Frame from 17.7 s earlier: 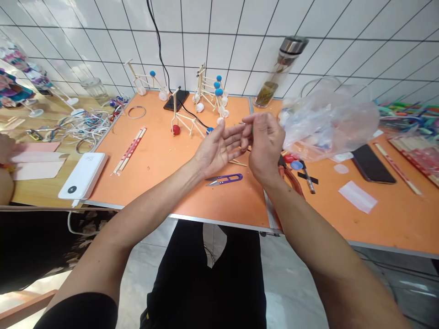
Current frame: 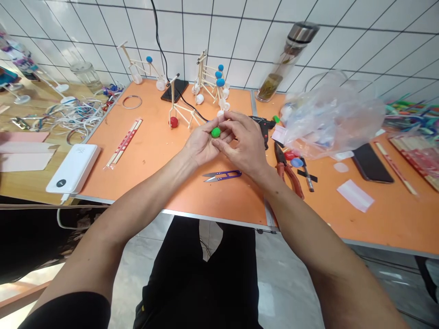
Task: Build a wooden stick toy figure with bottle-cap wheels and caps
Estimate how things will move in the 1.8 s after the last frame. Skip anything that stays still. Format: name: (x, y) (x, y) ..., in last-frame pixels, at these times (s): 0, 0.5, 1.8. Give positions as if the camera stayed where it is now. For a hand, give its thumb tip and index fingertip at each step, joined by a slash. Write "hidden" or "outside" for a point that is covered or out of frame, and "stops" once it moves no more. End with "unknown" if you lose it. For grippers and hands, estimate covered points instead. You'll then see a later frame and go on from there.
green clay ball: (215, 133) (229, 128) (216, 138)
left hand: (217, 118)/(226, 109) (224, 115)/(234, 118) (211, 121)/(227, 117)
right hand: (213, 140)/(213, 128) (224, 132)/(225, 124) (214, 140)/(209, 132)

